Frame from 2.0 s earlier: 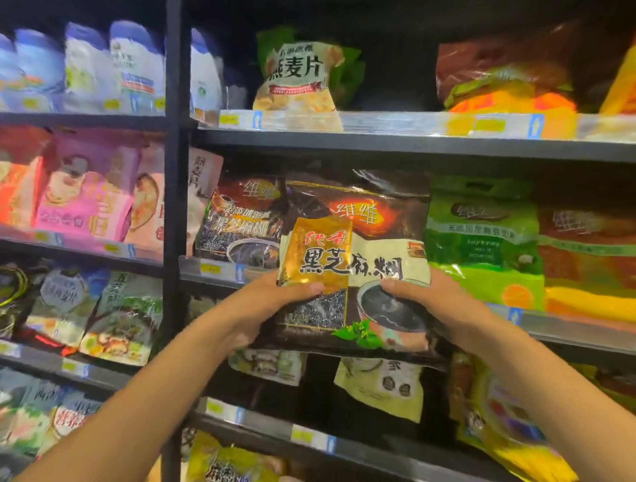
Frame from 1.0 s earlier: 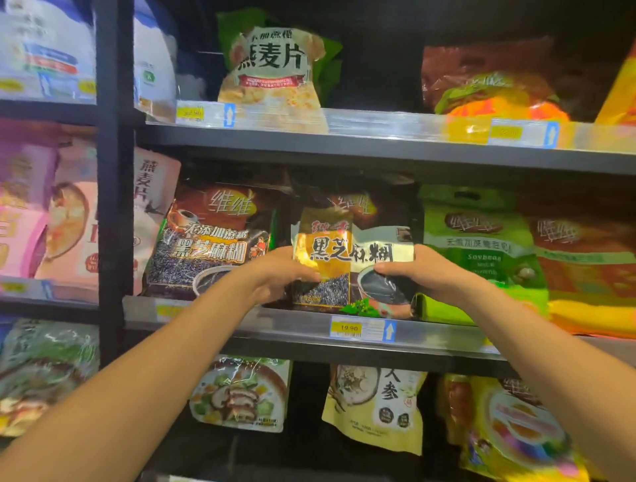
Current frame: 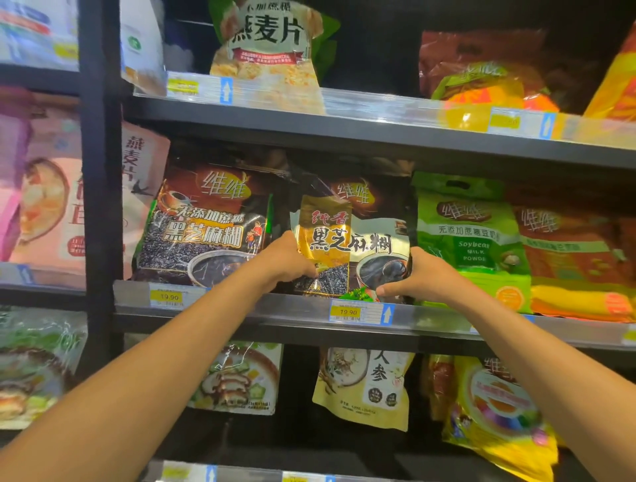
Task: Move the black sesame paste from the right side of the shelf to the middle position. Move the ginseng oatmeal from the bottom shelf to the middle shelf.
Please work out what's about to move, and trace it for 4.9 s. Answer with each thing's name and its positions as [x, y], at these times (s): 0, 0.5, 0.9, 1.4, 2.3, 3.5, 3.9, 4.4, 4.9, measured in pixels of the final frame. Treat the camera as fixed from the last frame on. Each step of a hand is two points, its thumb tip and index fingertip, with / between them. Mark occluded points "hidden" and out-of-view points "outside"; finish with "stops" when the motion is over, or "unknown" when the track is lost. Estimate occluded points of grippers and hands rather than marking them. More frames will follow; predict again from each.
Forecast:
yellow ginseng oatmeal bag: [364, 383] [364, 383] [364, 383] [364, 383] [363, 383] [371, 394] [375, 397] [372, 415] outside
left hand: [315, 277]/[310, 256] [317, 264]/[304, 232] [299, 379]/[310, 354] [290, 475]/[294, 438] [337, 404]/[311, 370] [360, 415]/[347, 391] [358, 418]/[347, 400] [346, 441]/[344, 425] outside
right hand: [371, 295]/[388, 268] [386, 285]/[406, 268] [414, 343]/[416, 326] outside/[391, 449] [386, 433]/[405, 402] [393, 385]/[387, 386] [393, 384]/[393, 389] [394, 400]/[392, 418] outside

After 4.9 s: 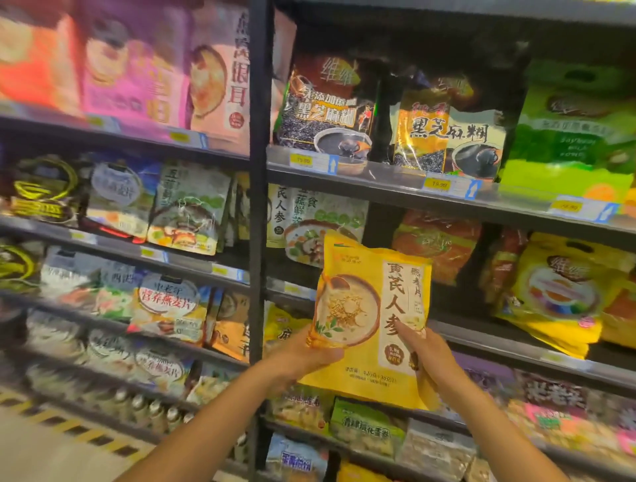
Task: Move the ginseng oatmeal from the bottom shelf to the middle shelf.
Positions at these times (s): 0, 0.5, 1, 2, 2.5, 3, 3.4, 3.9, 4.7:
yellow ginseng oatmeal bag: [371, 320] [219, 365] [95, 330] [125, 239] [167, 218] [206, 210] [226, 215] [223, 216] [244, 214]
left hand: [345, 354]/[342, 330] [194, 411]/[188, 380] [69, 354]/[75, 342] [118, 238]/[121, 231] [165, 208]/[174, 207] [207, 204]/[207, 213] [224, 216]/[225, 219] [212, 249]/[207, 241] [229, 240]/[228, 245]
right hand: [396, 322]/[392, 330] [262, 371]/[263, 359] [142, 333]/[148, 325] [158, 253]/[167, 248] [189, 245]/[224, 238] [206, 245]/[229, 228] [225, 254]/[262, 235] [225, 255]/[269, 242] [238, 248]/[275, 242]

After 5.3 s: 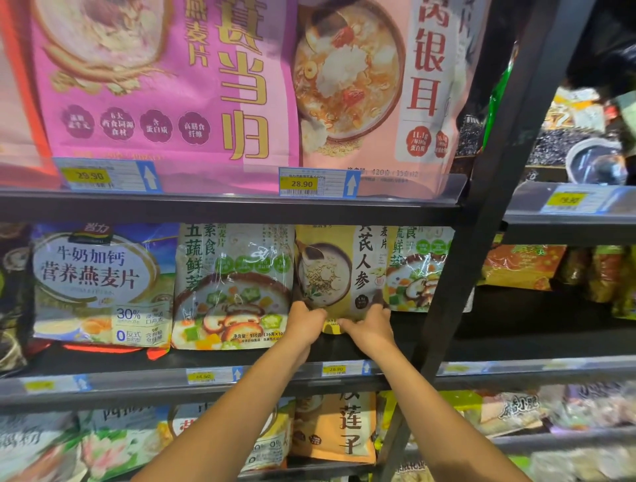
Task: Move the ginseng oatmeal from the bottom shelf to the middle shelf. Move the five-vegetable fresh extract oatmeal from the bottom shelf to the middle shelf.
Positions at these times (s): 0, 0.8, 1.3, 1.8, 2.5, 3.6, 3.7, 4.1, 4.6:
left hand: [323, 316]/[316, 311] [337, 316]/[322, 323] [330, 315]/[322, 323] [330, 334]/[318, 314] [308, 424]/[294, 356] [548, 432]/[532, 368] [544, 403]/[527, 345] [500, 334]/[462, 310] [476, 321]/[436, 287]
right hand: [337, 321]/[366, 310] [342, 321]/[362, 311] [347, 318]/[368, 306] [347, 322]/[365, 312] [350, 408]/[359, 361] [600, 431]/[599, 380] [581, 394]/[581, 352] [499, 316]/[508, 301] [475, 298]/[474, 297]

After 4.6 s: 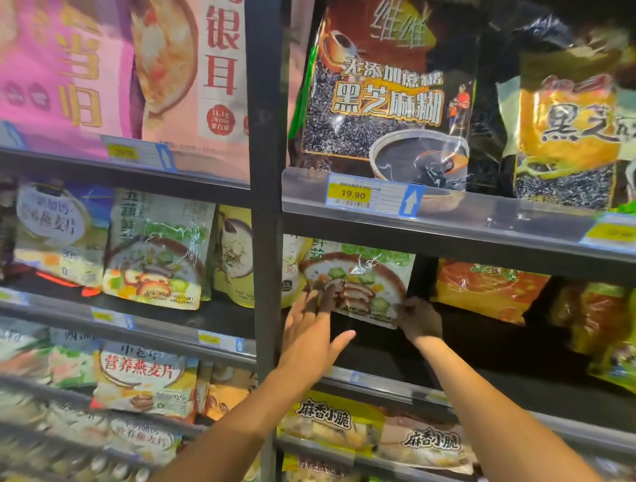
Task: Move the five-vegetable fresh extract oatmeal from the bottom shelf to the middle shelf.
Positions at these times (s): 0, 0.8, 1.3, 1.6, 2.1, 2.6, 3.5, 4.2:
green and white five-vegetable oatmeal bag: [356, 280] [404, 296] [403, 296] [408, 296] [433, 308] [447, 417] outside outside
left hand: [353, 326]/[327, 284] [375, 314]/[352, 290] [366, 304]/[348, 283] [369, 306]/[350, 286] [382, 335]/[363, 313] outside/[350, 457] outside outside
right hand: [395, 309]/[402, 309] [429, 327]/[441, 316] [430, 304]/[440, 305] [436, 308]/[447, 311] [482, 341]/[491, 354] outside outside outside

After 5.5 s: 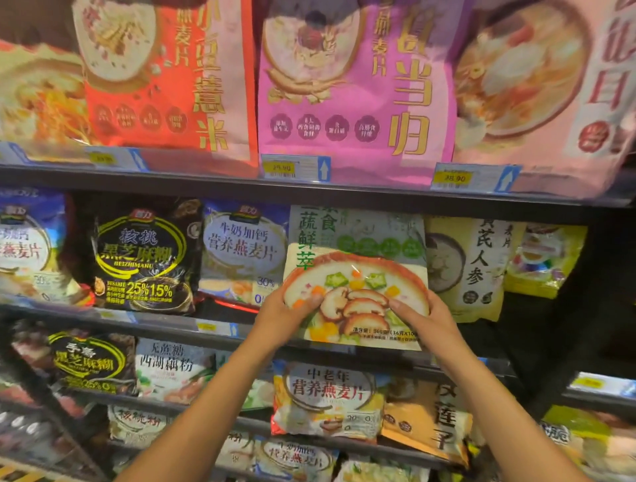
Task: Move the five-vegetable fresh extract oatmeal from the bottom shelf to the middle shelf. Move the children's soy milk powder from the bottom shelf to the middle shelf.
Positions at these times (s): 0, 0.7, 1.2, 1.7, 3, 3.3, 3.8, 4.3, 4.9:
left hand: [321, 295]/[304, 269] [323, 319]/[314, 298] [325, 321]/[311, 297] [308, 335]/[279, 292] outside outside outside outside outside
right hand: [389, 301]/[400, 288] [382, 326]/[399, 303] [380, 323]/[396, 301] [398, 346]/[425, 323] outside outside outside outside outside

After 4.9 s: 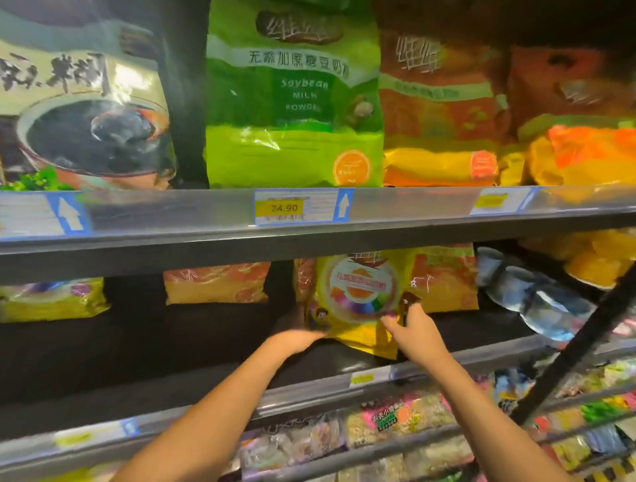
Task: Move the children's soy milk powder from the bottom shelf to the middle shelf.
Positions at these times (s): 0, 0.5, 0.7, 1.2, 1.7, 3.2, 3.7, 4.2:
yellow children's soy milk powder bag with rainbow circle: [360, 296] [353, 300] [339, 300] [247, 335] outside outside [21, 306] [34, 303]
left hand: [335, 326]/[311, 311] [326, 330]/[295, 305] [307, 331]/[277, 308] [200, 380]/[182, 372] outside outside outside outside
right hand: [383, 318]/[404, 324] [378, 313]/[400, 324] [363, 313]/[382, 320] [275, 341]/[297, 322] outside/[99, 449] outside/[7, 332] [20, 339]/[74, 301] [50, 328]/[100, 297]

